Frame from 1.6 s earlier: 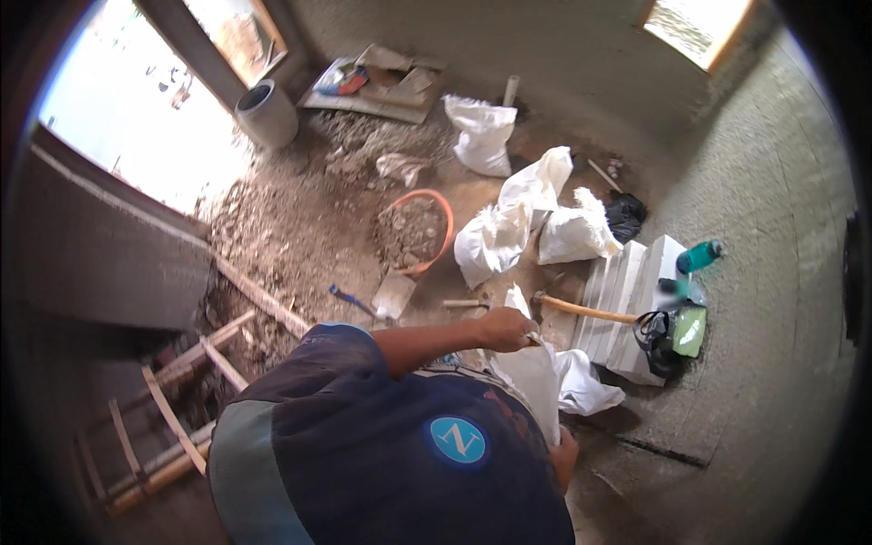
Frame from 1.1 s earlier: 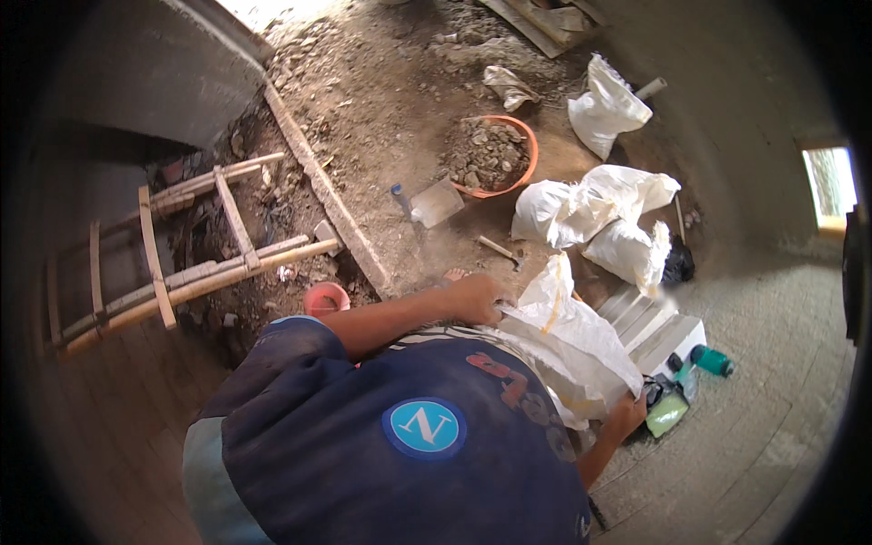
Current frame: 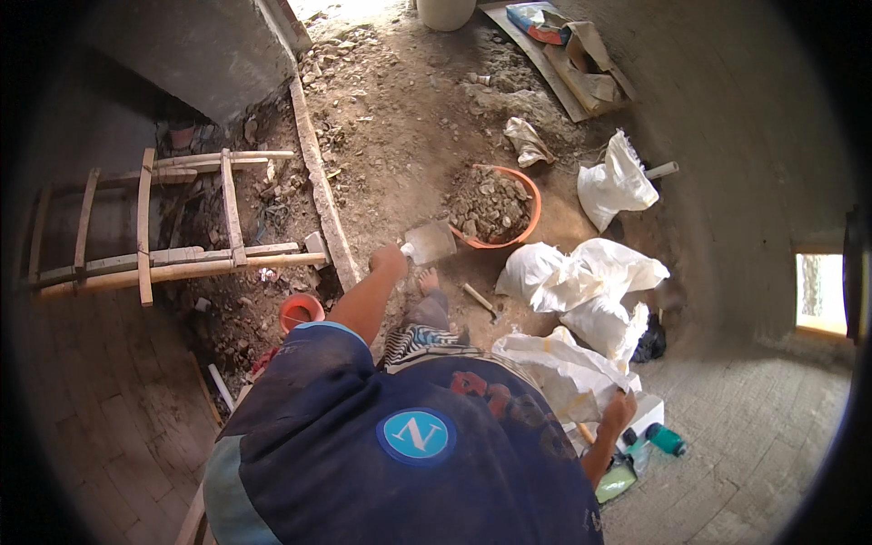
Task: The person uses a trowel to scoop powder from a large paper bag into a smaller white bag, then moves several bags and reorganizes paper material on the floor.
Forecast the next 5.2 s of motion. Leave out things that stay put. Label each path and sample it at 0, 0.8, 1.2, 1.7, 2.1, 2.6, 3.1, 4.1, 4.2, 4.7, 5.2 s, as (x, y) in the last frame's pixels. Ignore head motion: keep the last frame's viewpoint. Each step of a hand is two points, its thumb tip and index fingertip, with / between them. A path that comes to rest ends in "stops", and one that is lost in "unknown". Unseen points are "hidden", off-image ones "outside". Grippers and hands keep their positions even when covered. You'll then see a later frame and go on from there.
white woven sack with yellow stitching: (570, 371) (566, 262) (536, 200) (521, 107) (465, 29) outside outside outside outside outside outside
metal scoop with blue handle: (426, 244) (374, 246) (371, 242) hidden hidden hidden hidden hidden hidden hidden hidden
left hand: (398, 262)/(393, 260) (336, 287)/(339, 286) (348, 264)/(345, 270) (323, 233)/(313, 244) (382, 68)/(368, 74) outside outside outside outside outside outside
right hand: (619, 390)/(616, 381) (601, 270)/(599, 266) (578, 188)/(581, 195) (550, 86)/(552, 96) (490, 24)/(496, 34) outside (503, 3)/(503, 8) outside outside outside outside/(514, 1)

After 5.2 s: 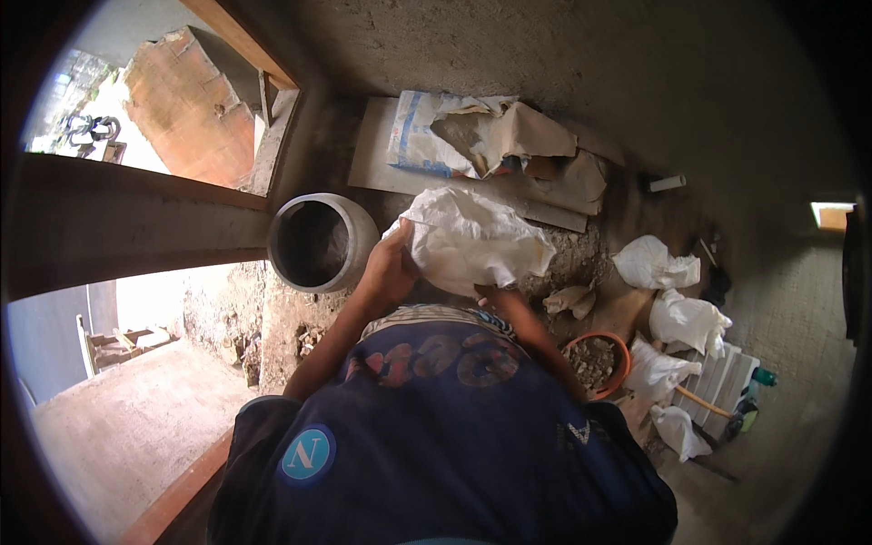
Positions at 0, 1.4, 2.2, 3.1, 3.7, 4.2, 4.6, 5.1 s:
white woven sack with yellow stitching: (470, 241) (450, 244) (438, 230) (385, 224) (379, 189) (292, 113) (312, 130) (330, 143)
left hand: (406, 218)/(432, 216) (389, 227)/(416, 229) (354, 215)/(362, 201) (329, 227)/(356, 215) (324, 167)/(347, 177) (224, 97)/(243, 94) (298, 122)/(298, 131) (336, 162)/(335, 170)
right hand: (478, 282)/(486, 272) (516, 225)/(521, 211) (495, 239)/(477, 215) (445, 213)/(444, 203) (455, 195)/(453, 201) (495, 188)/(495, 196) (485, 177)/(489, 178) (478, 178)/(485, 180)

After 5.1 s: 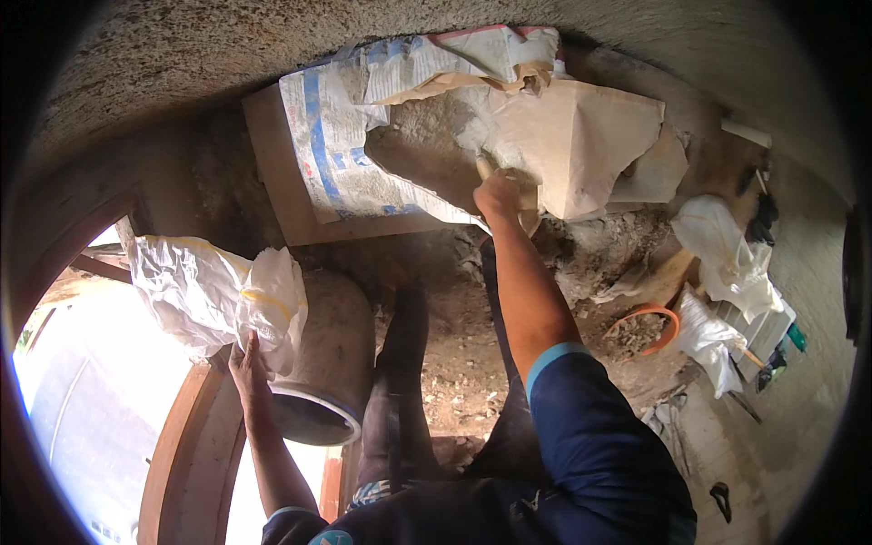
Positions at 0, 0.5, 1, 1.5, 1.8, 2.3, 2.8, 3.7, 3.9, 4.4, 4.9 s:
white woven sack with yellow stitching: (222, 300) (231, 290) (261, 275) (239, 249) (285, 236) (268, 241) (292, 227) (271, 283) (279, 261) (326, 309) (326, 309)
large torn paper bag of cement powder: (456, 134) (456, 134) (456, 134) (456, 134) (456, 134) (456, 134) (475, 132) (474, 132) (461, 138) (460, 135) (442, 141)
pointed trowel with wooden handle: (480, 154) (475, 148) (511, 194) (675, 154) (705, 179) (628, 247) (602, 237) stops
left hand: (252, 332)/(260, 337) (261, 324)/(267, 329) (182, 298)/(195, 292) (155, 296)/(158, 282) (192, 275)/(203, 272) (171, 277)/(169, 271) (284, 286)/(267, 277) (255, 320)/(244, 312) (262, 279)/(256, 287) (456, 187)/(433, 216) (434, 265)/(428, 265)
right hand: (487, 189)/(498, 180) (476, 193)/(492, 187) (510, 273)/(521, 257) (646, 182)/(642, 183) (661, 175)/(663, 176) (614, 244)/(619, 248) (540, 157)/(546, 154) (605, 212)/(616, 215) (527, 232)/(552, 222) (519, 214)/(530, 205) (469, 233)/(482, 235)

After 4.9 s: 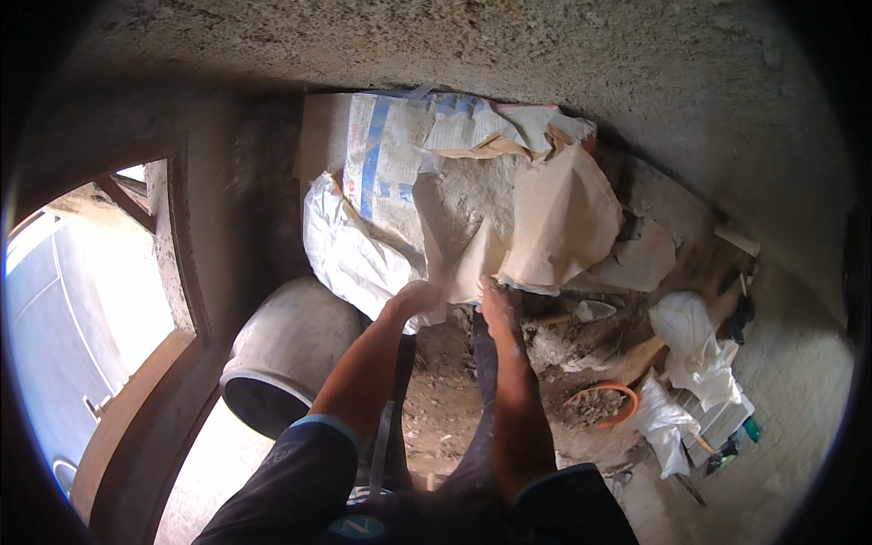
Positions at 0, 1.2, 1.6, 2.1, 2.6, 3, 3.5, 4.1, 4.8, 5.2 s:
large torn paper bag of cement powder: (474, 198) (479, 249) (490, 252) (474, 256) (476, 256) (469, 259) (441, 279) (428, 304) (447, 343) (440, 330)
left hand: (435, 302)/(428, 301) (427, 344)/(435, 333) (420, 337)/(426, 328) (418, 342)/(424, 331) (413, 343)/(418, 333) (409, 346)/(415, 335) (382, 349)/(391, 335) (358, 351)/(362, 349) (376, 290)/(372, 294) (354, 270)/(354, 270)
right hand: (476, 283)/(484, 288) (504, 347)/(504, 364) (497, 337)/(494, 358) (570, 209)/(586, 211) (593, 201)/(586, 202) (565, 216)/(574, 207) (530, 250)/(545, 258) (545, 285)/(556, 293) (559, 382)/(546, 383) (575, 348)/(557, 357)

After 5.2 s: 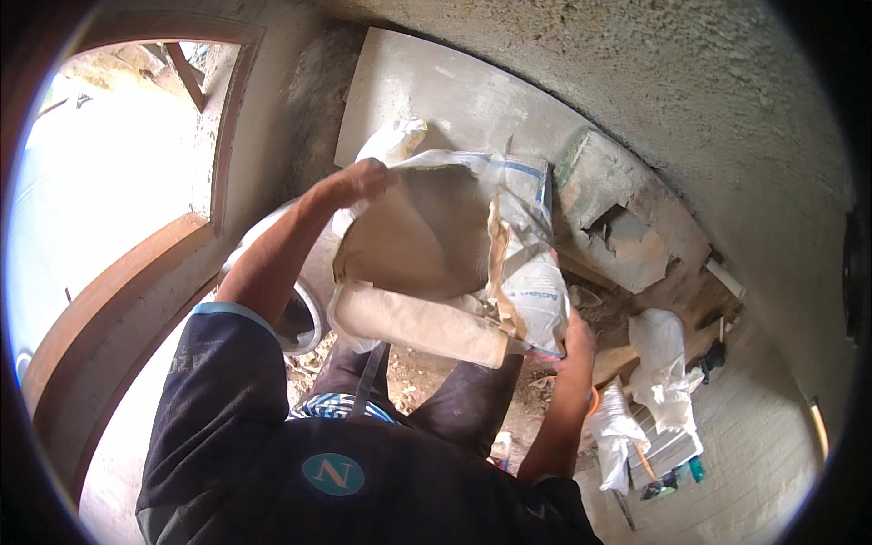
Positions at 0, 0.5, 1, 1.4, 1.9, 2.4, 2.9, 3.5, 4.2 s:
large torn paper bag of cement powder: (452, 256) (447, 253) (439, 244) (440, 241) (437, 244) (443, 247) (453, 232) (467, 231) (485, 216)
left hand: (386, 189)/(384, 191) (396, 185)/(389, 188) (364, 207)/(367, 218) (356, 221)/(351, 221) (342, 226)/(352, 226) (365, 290)/(367, 281) (389, 216)/(377, 173) (418, 213)/(405, 177) (471, 225)/(450, 201)
right hand: (566, 301)/(547, 308) (573, 288)/(555, 291) (585, 261)/(565, 261) (582, 256)/(564, 258) (574, 259)/(557, 258) (577, 256)/(561, 254) (590, 237)/(571, 233) (592, 242)/(572, 235) (581, 161)/(561, 154)

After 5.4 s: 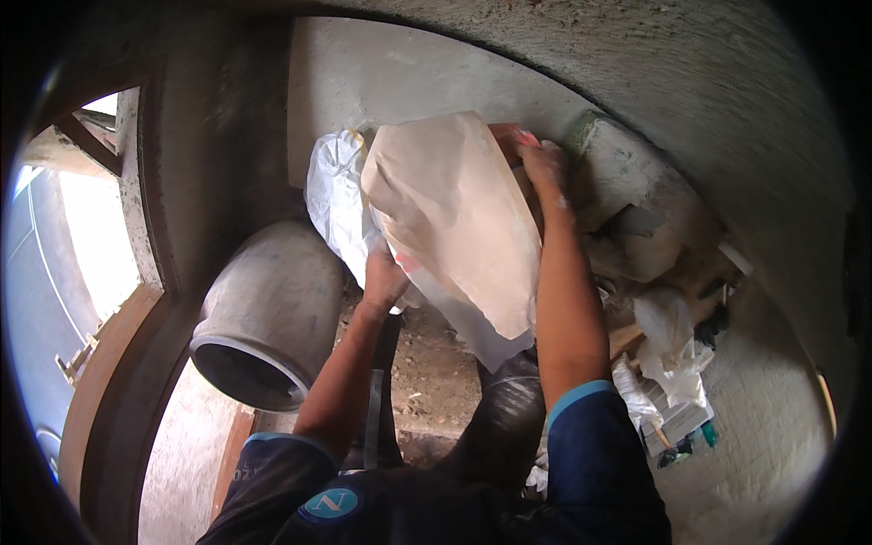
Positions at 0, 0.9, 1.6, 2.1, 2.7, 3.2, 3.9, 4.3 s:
white woven sack with yellow stitching: (339, 193) (339, 193) (339, 193) (339, 193) (339, 193) (339, 193) (324, 247) (193, 154)
large torn paper bag of cement powder: (456, 225) (458, 285) (454, 292) (453, 292) (449, 256) (448, 247) (454, 242) (454, 238)
left hand: (417, 253)/(400, 231) (429, 266)/(424, 257) (425, 266)/(420, 257) (422, 261)/(418, 252) (415, 272)/(412, 262) (423, 267)/(421, 258) (298, 255)/(292, 223) (130, 190)/(76, 105)
right hand: (516, 145)/(531, 151) (521, 408)/(546, 383) (541, 263)/(524, 255) (560, 311)/(538, 298) (467, 265)/(520, 236) (476, 203)/(517, 206) (482, 193)/(524, 190) (483, 191)/(525, 190)

